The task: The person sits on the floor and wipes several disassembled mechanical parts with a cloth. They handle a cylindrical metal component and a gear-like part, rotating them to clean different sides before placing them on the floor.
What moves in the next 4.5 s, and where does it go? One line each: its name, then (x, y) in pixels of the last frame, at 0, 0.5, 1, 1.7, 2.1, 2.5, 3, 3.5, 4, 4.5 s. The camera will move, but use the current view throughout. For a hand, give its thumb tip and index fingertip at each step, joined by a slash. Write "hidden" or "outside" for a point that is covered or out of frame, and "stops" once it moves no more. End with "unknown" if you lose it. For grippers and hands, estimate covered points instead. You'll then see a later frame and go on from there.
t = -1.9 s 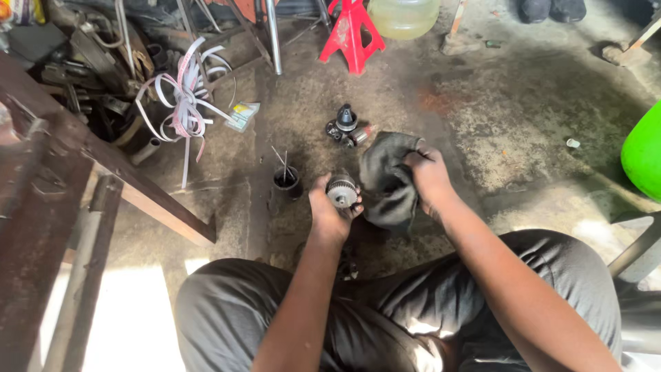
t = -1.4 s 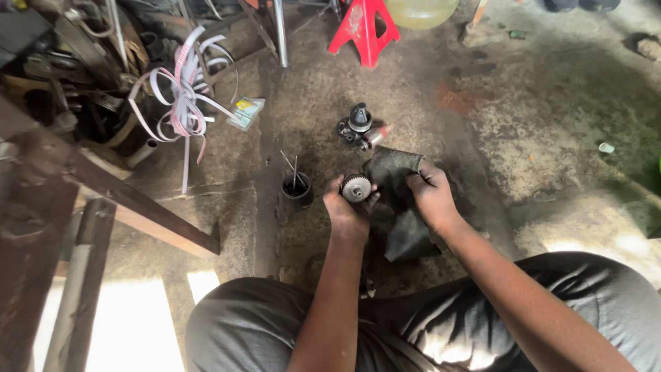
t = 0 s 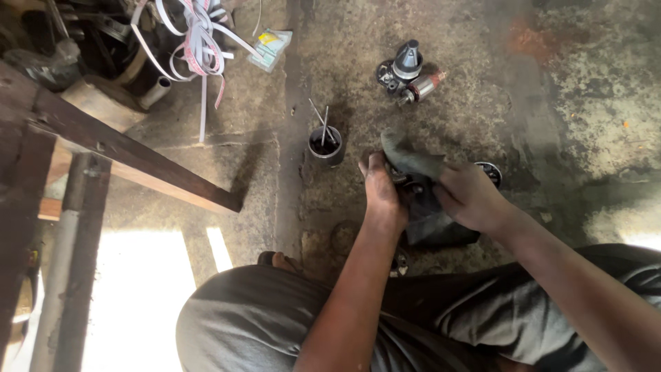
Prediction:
metal starter gear assembly: (398, 178) (400, 174) (397, 156) (409, 164) (401, 169) (407, 170) (410, 170) (412, 172) (411, 170) (408, 174)
dark cloth rag: (426, 196) (429, 191) (454, 171) (435, 176) (427, 196) (429, 191) (430, 190) (434, 193) (431, 192) (431, 199)
left hand: (377, 151)/(381, 145) (379, 153)/(386, 149) (373, 142)/(377, 141) (391, 147)/(395, 142) (386, 152)/(399, 149) (391, 153)/(411, 151) (393, 151)/(410, 152) (396, 151)/(411, 153) (395, 150)/(412, 157) (392, 154)/(406, 152)
right hand: (437, 189)/(443, 185) (450, 192)/(425, 166) (488, 160)/(476, 146) (444, 177)/(425, 151) (422, 175)/(411, 168) (418, 172)/(405, 160) (421, 166)/(410, 168) (422, 167)/(411, 169) (424, 169)/(411, 160) (423, 176)/(411, 165)

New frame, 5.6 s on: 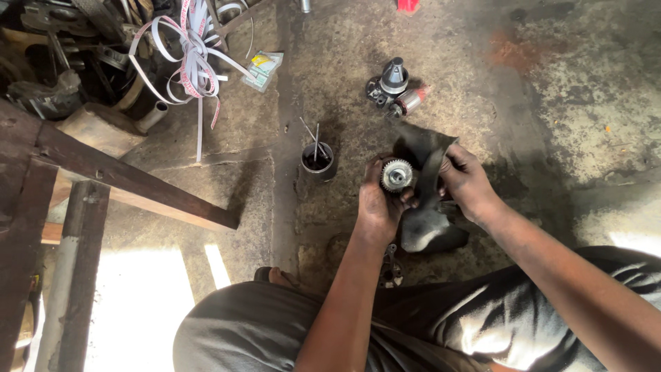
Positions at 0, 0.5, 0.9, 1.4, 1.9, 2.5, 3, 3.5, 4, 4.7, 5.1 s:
metal starter gear assembly: (397, 176) (392, 174) (407, 182) (414, 188) (395, 171) (413, 191) (414, 190) (411, 187) (405, 176) (407, 197) (407, 197)
dark cloth rag: (427, 186) (431, 188) (430, 200) (430, 210) (427, 202) (431, 214) (431, 213) (431, 211) (431, 203) (427, 206) (424, 204)
left hand: (378, 161)/(393, 157) (374, 160)/(384, 155) (393, 163)/(398, 158) (410, 164)/(410, 178) (378, 153)/(375, 143) (402, 163)/(401, 131) (400, 165)/(408, 143) (396, 164)/(406, 147) (388, 167)/(402, 137) (402, 173)/(398, 152) (392, 184)/(394, 144)
right hand: (437, 158)/(429, 160) (439, 156)/(431, 147) (417, 176)/(413, 172) (415, 191)/(414, 183) (418, 180)/(419, 179) (421, 184)/(412, 177) (415, 191)/(413, 187) (418, 193)/(416, 192) (437, 161)/(424, 156) (425, 182)/(414, 169) (422, 186)/(416, 182)

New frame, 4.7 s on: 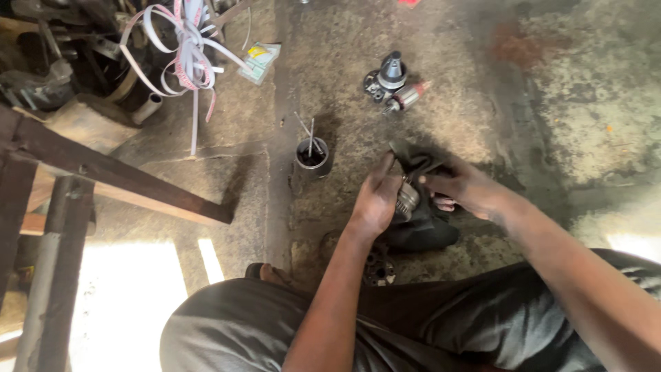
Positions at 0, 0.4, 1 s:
left hand: (400, 173)/(397, 151) (390, 184)/(393, 143) (404, 174)/(408, 134)
right hand: (424, 182)/(413, 168) (421, 186)/(415, 182) (421, 163)/(416, 166)

